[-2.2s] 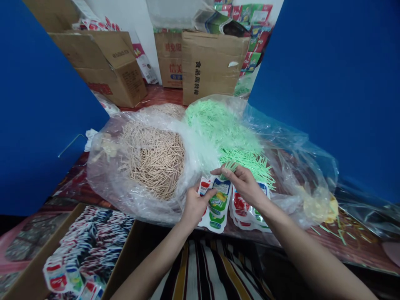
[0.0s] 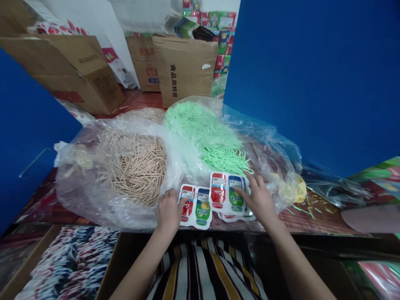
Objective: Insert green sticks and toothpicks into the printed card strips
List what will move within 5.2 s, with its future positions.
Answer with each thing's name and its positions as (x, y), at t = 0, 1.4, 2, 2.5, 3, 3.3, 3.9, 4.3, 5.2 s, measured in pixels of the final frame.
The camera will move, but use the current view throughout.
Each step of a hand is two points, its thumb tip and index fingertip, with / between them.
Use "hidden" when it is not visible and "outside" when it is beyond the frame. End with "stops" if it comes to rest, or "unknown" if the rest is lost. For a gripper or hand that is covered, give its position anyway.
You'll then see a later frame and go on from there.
cola and lemon-soda printed pouch card: (227, 193) (169, 207) (138, 213) (123, 216) (126, 215) (128, 214) (127, 216) (128, 218) (122, 215)
left hand: (186, 194)/(180, 194) (172, 193)/(173, 201) (142, 200)/(146, 201) (134, 204)/(139, 210) (137, 202)/(141, 206) (138, 201)/(142, 205) (138, 201)/(143, 204) (141, 201)/(146, 205) (135, 201)/(141, 204)
right hand: (238, 185)/(245, 171) (177, 188)/(175, 190) (146, 175)/(149, 172) (151, 173)/(151, 172) (144, 163)/(150, 164) (138, 165)/(146, 167) (139, 170)/(141, 169) (144, 173)/(138, 168) (145, 166)/(152, 168)

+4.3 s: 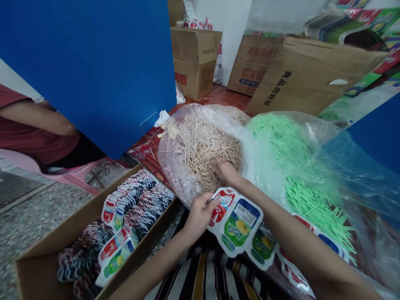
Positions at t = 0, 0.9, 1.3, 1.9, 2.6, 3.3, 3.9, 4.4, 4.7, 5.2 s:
cola and lemon-soda printed pouch card: (233, 219) (228, 214) (225, 211) (225, 206) (228, 203) (239, 206) (248, 214) (263, 218) (265, 224) (274, 229)
small bunch of tan toothpicks: hidden hidden hidden (231, 163) (240, 161) hidden hidden hidden hidden hidden
left hand: (220, 199)/(220, 204) (215, 196)/(215, 200) (214, 195)/(213, 200) (215, 189)/(214, 194) (218, 187)/(218, 190) (228, 192)/(227, 190) (240, 200)/(238, 201) (265, 221)/(255, 213) (266, 225)/(256, 217) (268, 226)/(258, 216)
right hand: (214, 169)/(210, 161) (220, 163)/(224, 168) (220, 165)/(224, 169) (225, 158)/(228, 164) (244, 155)/(240, 156) (241, 184)/(228, 172) (251, 208)/(241, 197) (264, 211)/(257, 187) (267, 215)/(257, 192) (278, 220)/(272, 210)

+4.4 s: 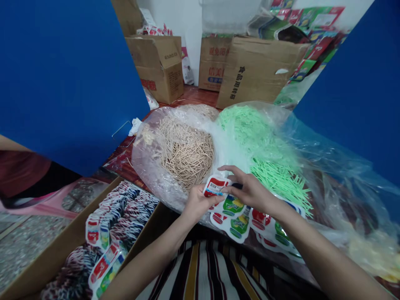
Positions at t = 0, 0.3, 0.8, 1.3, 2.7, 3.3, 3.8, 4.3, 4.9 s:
cola and lemon-soda printed pouch card: (225, 197) (228, 201) (236, 203) (233, 198) (194, 203) (205, 205) (211, 205) (218, 195) (232, 204)
left hand: (227, 199)/(222, 194) (228, 201)/(223, 197) (230, 202)/(225, 196) (220, 193)/(223, 193) (182, 193)/(183, 194) (193, 191)/(193, 193) (202, 199)/(201, 196) (217, 196)/(215, 191) (237, 199)/(232, 196)
right hand: (225, 190)/(218, 171) (227, 193)/(218, 176) (235, 195)/(232, 188) (248, 200)/(239, 199) (196, 158)/(197, 160) (200, 176)/(200, 175) (213, 194)/(205, 182) (223, 187)/(225, 191) (284, 177)/(279, 178)

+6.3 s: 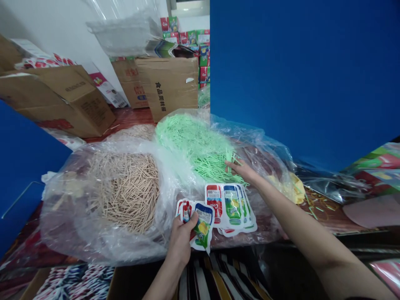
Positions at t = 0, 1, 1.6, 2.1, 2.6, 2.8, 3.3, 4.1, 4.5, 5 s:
right hand: (225, 161)/(228, 166) (225, 159)/(225, 166) (223, 159)/(224, 155) (199, 202)/(205, 206) (225, 172)/(223, 170) (227, 172)/(224, 171) (225, 165)/(233, 167) (230, 160)/(229, 166) (228, 160)/(227, 160) (224, 167)/(226, 164)

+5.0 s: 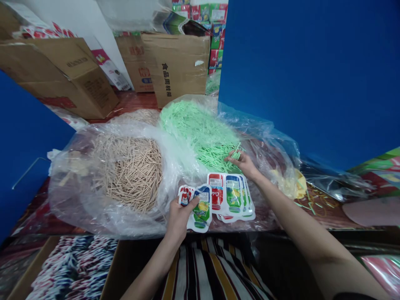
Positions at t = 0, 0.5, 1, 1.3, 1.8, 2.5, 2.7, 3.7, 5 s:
cola and lemon-soda printed pouch card: (196, 207) (196, 207) (197, 206) (200, 205) (199, 205) (195, 205) (196, 204) (200, 194) (193, 212)
small bunch of green sticks: (235, 154) (234, 153) (241, 153) (232, 153) (213, 166) hidden hidden hidden hidden
left hand: (199, 198)/(196, 195) (200, 198)/(197, 196) (201, 196)/(198, 194) (206, 195)/(202, 193) (205, 195)/(201, 188) (201, 194)/(197, 193) (200, 194)/(197, 192) (199, 193)/(197, 188) (184, 202)/(179, 192)
right hand: (229, 158)/(230, 155) (232, 152)/(227, 153) (243, 140)/(242, 144) (232, 144)/(232, 148) (210, 166)/(207, 171) (206, 179)/(199, 176) (205, 191)/(200, 179) (204, 194)/(204, 178) (229, 181)/(229, 171)

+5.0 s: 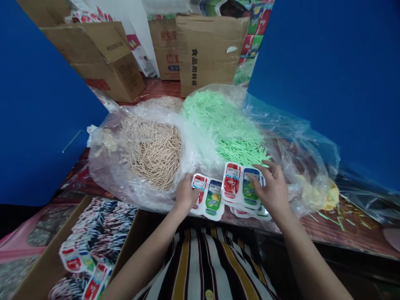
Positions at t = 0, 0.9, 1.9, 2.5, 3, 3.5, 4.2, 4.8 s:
cola and lemon-soda printed pouch card: (242, 186) (188, 202) (165, 199) (162, 197) (159, 197) (151, 191) (147, 184) (148, 180)
small bunch of tan toothpicks: hidden hidden hidden hidden (163, 155) (157, 151) (147, 152) (159, 151)
left hand: (200, 190)/(196, 180) (184, 184)/(187, 193) (165, 187)/(168, 192) (163, 185)/(165, 190) (160, 185)/(163, 190) (153, 183)/(157, 187) (151, 176)/(155, 178) (152, 174)/(155, 176)
right hand: (250, 176)/(252, 167) (190, 178)/(196, 182) (169, 158)/(167, 159) (162, 158)/(168, 158) (155, 152)/(160, 158) (151, 149)/(155, 151) (142, 159)/(146, 155) (155, 137)/(155, 139)

